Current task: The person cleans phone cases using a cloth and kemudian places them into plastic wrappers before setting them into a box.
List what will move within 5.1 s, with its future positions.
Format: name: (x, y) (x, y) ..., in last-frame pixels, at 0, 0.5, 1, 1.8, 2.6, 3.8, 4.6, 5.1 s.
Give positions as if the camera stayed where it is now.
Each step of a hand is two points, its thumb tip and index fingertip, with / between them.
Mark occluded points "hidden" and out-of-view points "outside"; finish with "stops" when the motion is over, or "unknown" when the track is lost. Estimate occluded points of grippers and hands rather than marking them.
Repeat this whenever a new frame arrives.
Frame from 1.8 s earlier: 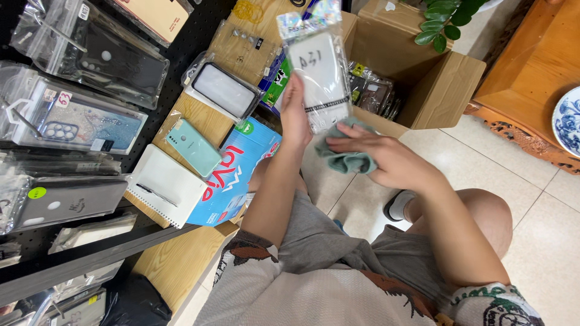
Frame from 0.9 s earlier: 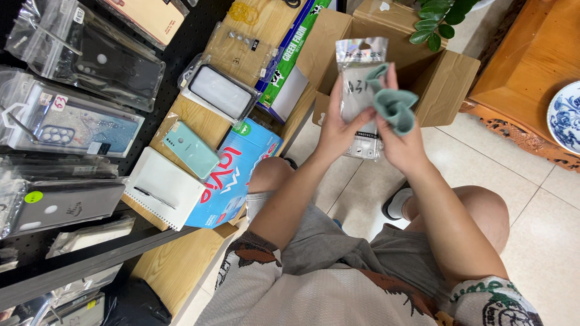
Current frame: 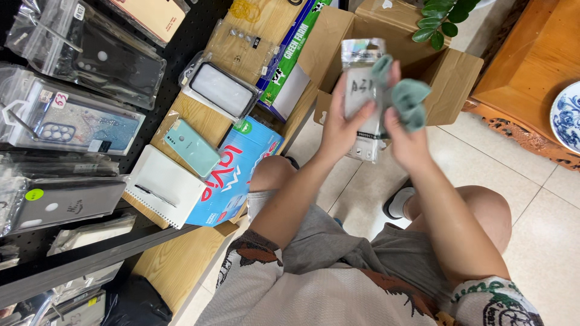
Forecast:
white phone case in plastic package: (362, 100) (325, 90) (339, 92) (353, 120) (360, 128) (346, 109) (377, 128) (382, 130)
green cleaning cloth: (403, 98) (392, 114) (357, 126) (382, 109) (414, 92) (369, 113) (400, 102) (347, 134)
left hand: (374, 104)/(347, 70) (303, 78)/(342, 81) (336, 89)/(357, 82) (369, 115)/(364, 94) (360, 126)/(358, 110) (354, 129)/(349, 89) (368, 143)/(376, 143) (361, 131)/(369, 97)
right hand: (381, 101)/(387, 72) (402, 107)/(399, 90) (349, 144)/(351, 150) (383, 123)/(379, 81) (367, 120)/(373, 87) (364, 117)/(359, 107) (396, 101)/(390, 76) (336, 158)/(339, 115)

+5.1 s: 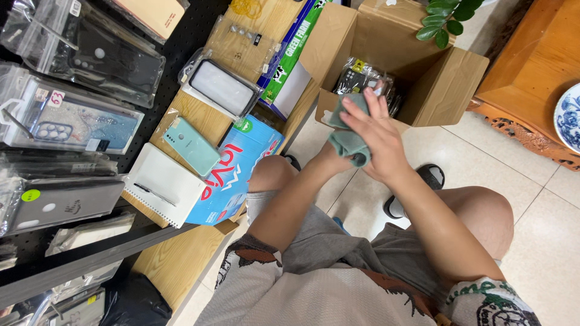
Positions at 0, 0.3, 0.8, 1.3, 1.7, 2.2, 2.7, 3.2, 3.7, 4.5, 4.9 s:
white phone case in plastic package: (384, 130) (387, 131) (309, 96) (302, 96) (227, 91) (212, 86) stops
green cleaning cloth: (349, 134) (407, 95) (377, 123) (340, 149) (338, 150) (348, 144) (357, 139) (354, 138) (401, 99) (361, 115) (341, 154)
mint phone case in clear wrapper: (190, 145) (190, 145) (190, 145) (190, 145) (190, 145) (190, 145) (191, 141) (192, 142) (282, 129) (353, 136) (317, 101)
left hand: (363, 131)/(372, 96) (373, 151)/(396, 135) (298, 76)/(289, 73) (309, 93)/(292, 88) (236, 99)/(210, 95) (217, 90)/(184, 88) (202, 132)/(160, 129) (201, 131)/(160, 131) (272, 122)/(295, 100) (352, 90)/(379, 86) (284, 70)/(323, 56)
right hand: (338, 158)/(341, 114) (400, 97)/(398, 75) (376, 113)/(376, 103) (326, 144)/(331, 132) (324, 147)/(324, 137) (336, 133)/(335, 129) (344, 130)/(343, 125) (341, 130)/(340, 125) (422, 72)/(423, 64) (356, 122)/(354, 89) (346, 166)/(325, 148)

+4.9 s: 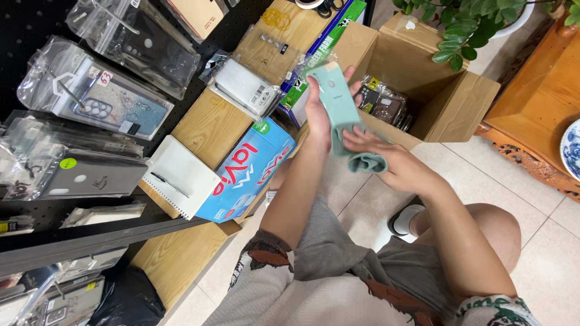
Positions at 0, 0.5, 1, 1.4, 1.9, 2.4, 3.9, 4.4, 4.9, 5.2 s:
green cleaning cloth: (358, 152) (426, 103) (351, 148) (418, 108) (353, 141) (424, 114) (377, 129) (414, 143) (397, 131) (396, 132)
mint phone case in clear wrapper: (337, 104) (373, 134) (337, 106) (354, 122) (339, 101) (343, 114) (356, 120) (329, 104) (375, 145) (375, 145)
left hand: (308, 74)/(346, 65) (369, 98)/(398, 108) (310, 81)/(344, 75) (341, 85)/(373, 91) (313, 82)/(349, 71) (326, 81)/(356, 76) (354, 103)/(343, 89) (301, 80)/(309, 79) (381, 111)/(380, 94) (386, 125)/(400, 104)
right hand: (362, 164)/(344, 145) (417, 111)/(421, 82) (352, 162)/(339, 144) (415, 105)/(416, 89) (353, 160)/(342, 136) (432, 108)/(420, 88) (376, 136)/(370, 109) (430, 130)/(395, 139) (388, 131)/(399, 99) (383, 134)/(396, 104)

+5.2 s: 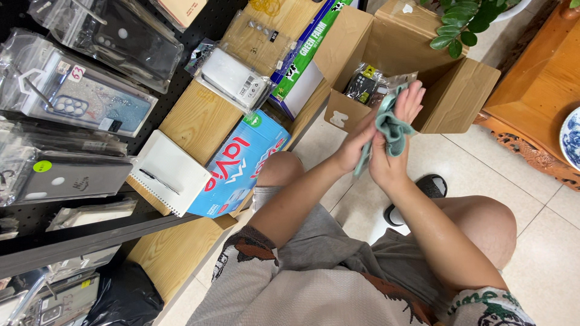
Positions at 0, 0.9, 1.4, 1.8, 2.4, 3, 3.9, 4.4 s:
green cleaning cloth: (392, 125) (424, 113) (373, 121) (360, 148) (377, 121) (458, 95) (428, 107) (358, 130)
mint phone case in clear wrapper: (370, 140) (341, 106) (365, 114) (320, 93) (369, 124) (349, 113) (347, 110) hidden
left hand: (382, 118)/(397, 95) (318, 78)/(364, 81) (349, 91)/(382, 86) (288, 72)/(329, 58) (357, 97)/(390, 94) (326, 88)/(342, 89) (343, 97)/(331, 74) (375, 129)/(379, 96)
right hand: (378, 127)/(393, 96) (453, 95)/(409, 88) (370, 132)/(360, 102) (361, 154)/(362, 169) (371, 134)/(366, 97) (501, 85)/(474, 66) (451, 81)/(430, 83) (347, 151)/(348, 118)

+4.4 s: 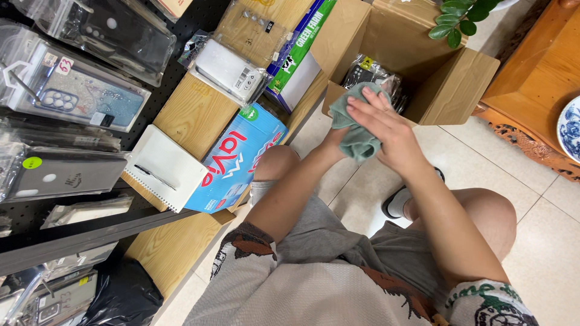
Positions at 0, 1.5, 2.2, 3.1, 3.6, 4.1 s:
green cleaning cloth: (357, 122) (373, 109) (372, 109) (411, 92) (390, 105) (399, 100)
mint phone case in clear wrapper: hidden (361, 148) (362, 148) (361, 113) (361, 112) (353, 123)
left hand: (373, 121)/(378, 87) (367, 125)/(361, 133) (359, 129)/(374, 117) (366, 102)/(362, 71) (354, 99)/(349, 60) (359, 114)/(368, 69)
right hand: (346, 144)/(346, 110) (361, 121)/(373, 89) (367, 109)/(371, 89) (401, 89)/(410, 74) (374, 110)/(370, 93) (386, 108)/(385, 86)

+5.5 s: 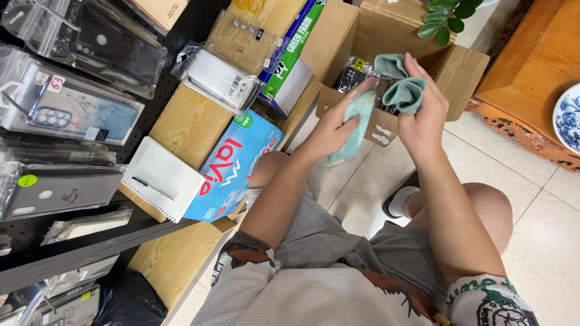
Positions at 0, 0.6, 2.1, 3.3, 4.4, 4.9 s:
green cleaning cloth: (400, 85) (384, 98) (184, 113) stops
mint phone case in clear wrapper: (353, 125) (345, 123) (282, 97) (338, 85) (360, 87) (344, 81)
left hand: (357, 116)/(369, 78) (350, 113)/(358, 78) (250, 85)/(245, 83) (334, 93)/(327, 76) (363, 136)/(349, 82) (342, 107)/(333, 78)
right hand: (403, 86)/(405, 61) (376, 104)/(384, 74) (315, 96)/(305, 114) (360, 137)/(362, 136) (373, 131)/(407, 111) (377, 123)/(386, 120)

